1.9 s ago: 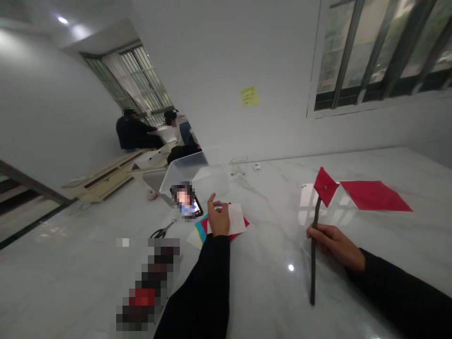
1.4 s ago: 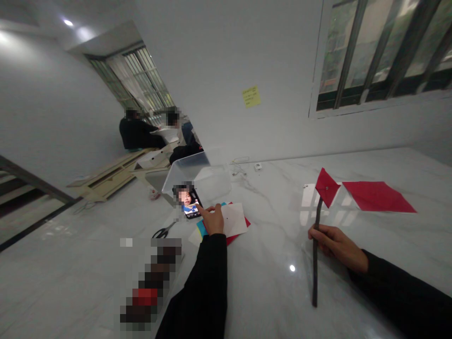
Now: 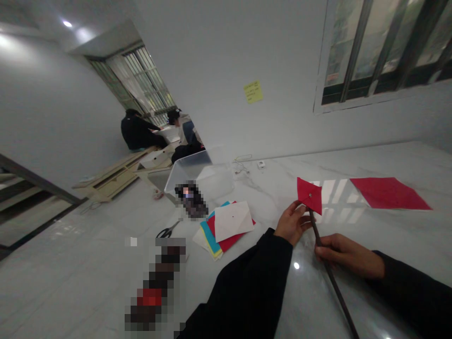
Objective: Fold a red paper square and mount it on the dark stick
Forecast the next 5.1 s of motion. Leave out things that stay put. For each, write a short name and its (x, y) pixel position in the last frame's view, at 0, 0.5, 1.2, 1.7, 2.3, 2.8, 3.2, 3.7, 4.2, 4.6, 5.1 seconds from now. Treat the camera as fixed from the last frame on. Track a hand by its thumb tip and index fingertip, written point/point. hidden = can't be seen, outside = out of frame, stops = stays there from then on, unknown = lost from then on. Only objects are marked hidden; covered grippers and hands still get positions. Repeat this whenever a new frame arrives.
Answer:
dark stick: (329, 270) (327, 273) (320, 274) (321, 271) (356, 268) stops
red paper square: (309, 196) (301, 202) (297, 199) (303, 196) (300, 202) (302, 204) (303, 206) (302, 208) (297, 204) (298, 201) (298, 201)
small metal pin: (310, 195) (300, 202) (302, 199) (303, 197) (301, 202) (303, 205) (303, 207) (303, 210) hidden hidden hidden
left hand: (307, 206)/(306, 201) (303, 207)/(300, 202) (299, 204)/(297, 200) (300, 202)/(298, 200) (299, 202)/(299, 200) (300, 203)/(299, 201) (303, 206)/(302, 203) (301, 207)/(301, 206) (288, 200)/(289, 198) (291, 201)/(285, 194) (291, 198)/(287, 191)
right hand: (315, 251)/(323, 264) (315, 216)/(308, 222) (305, 206)/(304, 210) (310, 200)/(309, 205) (310, 206)/(306, 207) (310, 207)/(312, 191) (308, 210)/(304, 206) (307, 212)/(304, 211) (323, 193)/(322, 193) (323, 193)/(318, 192) (309, 201)/(305, 188)

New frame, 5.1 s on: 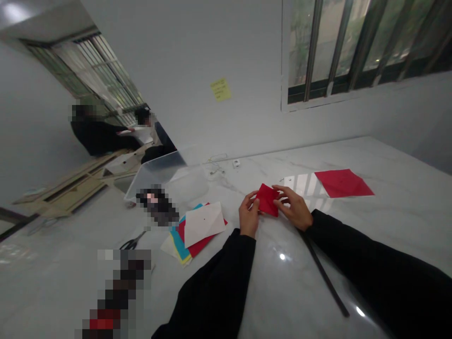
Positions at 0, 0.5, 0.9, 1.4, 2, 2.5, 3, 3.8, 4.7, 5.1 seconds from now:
red paper square: (267, 201) (269, 203) (270, 199) (264, 204) (261, 196) (269, 193) (268, 191) (273, 187) (204, 216) (204, 219)
left hand: (260, 199)/(258, 192) (257, 199)/(259, 196) (264, 203)/(254, 191) (271, 209)/(251, 187) (256, 198)/(244, 187) (264, 202)/(253, 190) (257, 198)/(253, 203) (258, 198)/(252, 186) (215, 228)/(215, 207) (230, 224)/(222, 206)
right hand: (276, 200)/(272, 188) (278, 199)/(280, 204) (280, 201)/(278, 194) (276, 208)/(274, 186) (283, 198)/(280, 188) (283, 191)/(279, 183) (283, 190)/(280, 184) (290, 183)/(288, 177) (281, 200)/(276, 191) (279, 201)/(273, 200)

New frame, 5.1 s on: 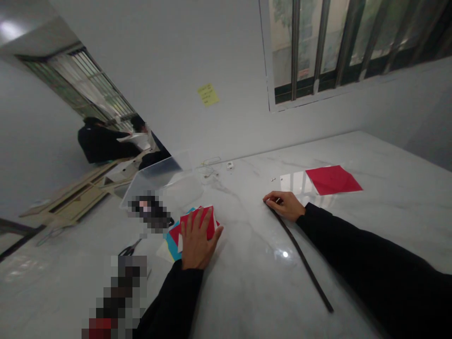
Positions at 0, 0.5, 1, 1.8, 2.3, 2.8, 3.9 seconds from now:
red paper square: (333, 180) (333, 180) (333, 180) (333, 183) (309, 197) (273, 218) (267, 226)
left hand: (221, 227)/(214, 210) (189, 210)/(172, 202) (173, 218)/(155, 219) (238, 201)/(233, 185) (259, 216)/(264, 207) (269, 214)/(262, 199) (272, 218)/(270, 208)
right hand: (268, 202)/(264, 201) (308, 184)/(305, 183) (317, 184)/(317, 181) (319, 188)/(321, 182) unknown

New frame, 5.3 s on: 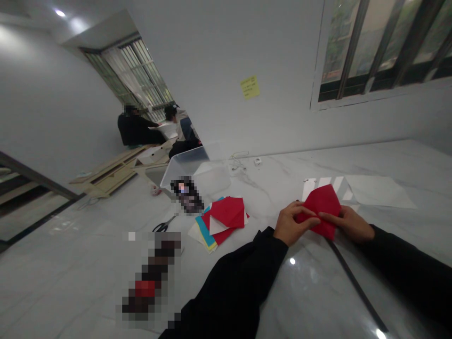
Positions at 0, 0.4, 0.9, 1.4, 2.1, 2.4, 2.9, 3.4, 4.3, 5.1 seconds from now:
red paper square: (320, 211) (314, 209) (312, 210) (310, 216) (311, 212) (311, 213) (313, 213) (312, 215) (308, 211) (295, 204)
left hand: (321, 221)/(317, 216) (312, 217)/(297, 191) (311, 213)/(298, 199) (312, 217)/(301, 200) (314, 215)/(306, 206) (315, 216)/(308, 206) (315, 215)/(311, 208) (313, 214)/(309, 208) (311, 210)/(308, 206) (296, 204)/(293, 201)
right hand: (319, 213)/(318, 218) (320, 210)/(316, 200) (320, 209)/(316, 203) (323, 204)/(312, 208) (316, 216)/(310, 213) (319, 211)/(311, 207) (317, 214)/(311, 212) (316, 215)/(310, 213) (315, 210)/(307, 208) (316, 177)/(316, 180)

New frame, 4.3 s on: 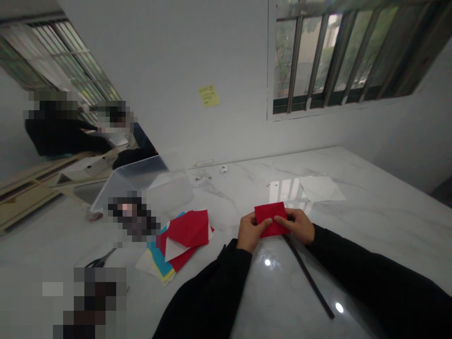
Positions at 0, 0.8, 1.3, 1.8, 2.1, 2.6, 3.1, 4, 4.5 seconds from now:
red paper square: (271, 218) (260, 214) (261, 215) (261, 216) (261, 217) (260, 215) stops
left hand: (273, 218)/(271, 213) (261, 213)/(258, 210) (261, 215)/(259, 211) stops
right hand: (276, 218)/(270, 216) (277, 184)/(278, 187) (277, 187)/(277, 189) (277, 198)/(277, 196) (279, 202)/(279, 202) (266, 215)/(266, 217) stops

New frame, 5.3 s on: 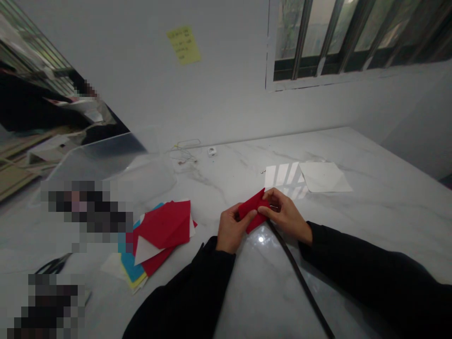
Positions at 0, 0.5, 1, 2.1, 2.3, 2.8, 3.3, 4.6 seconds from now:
red paper square: (253, 209) (253, 211) (252, 213) (238, 202) (239, 202) (240, 203) (241, 204) (247, 210)
left hand: (258, 212)/(256, 205) (257, 211)/(254, 205) (256, 210)/(253, 205) (237, 201)/(237, 197) (238, 201)/(238, 198) (239, 201)/(239, 197) (241, 203)/(239, 199) (251, 208)/(250, 203)
right hand: (259, 210)/(264, 202) (261, 210)/(263, 191) (265, 211)/(261, 213) (225, 305)/(232, 299) (232, 302)/(232, 305) (235, 305)/(230, 299) (235, 285)/(234, 292) (255, 209)/(253, 210)

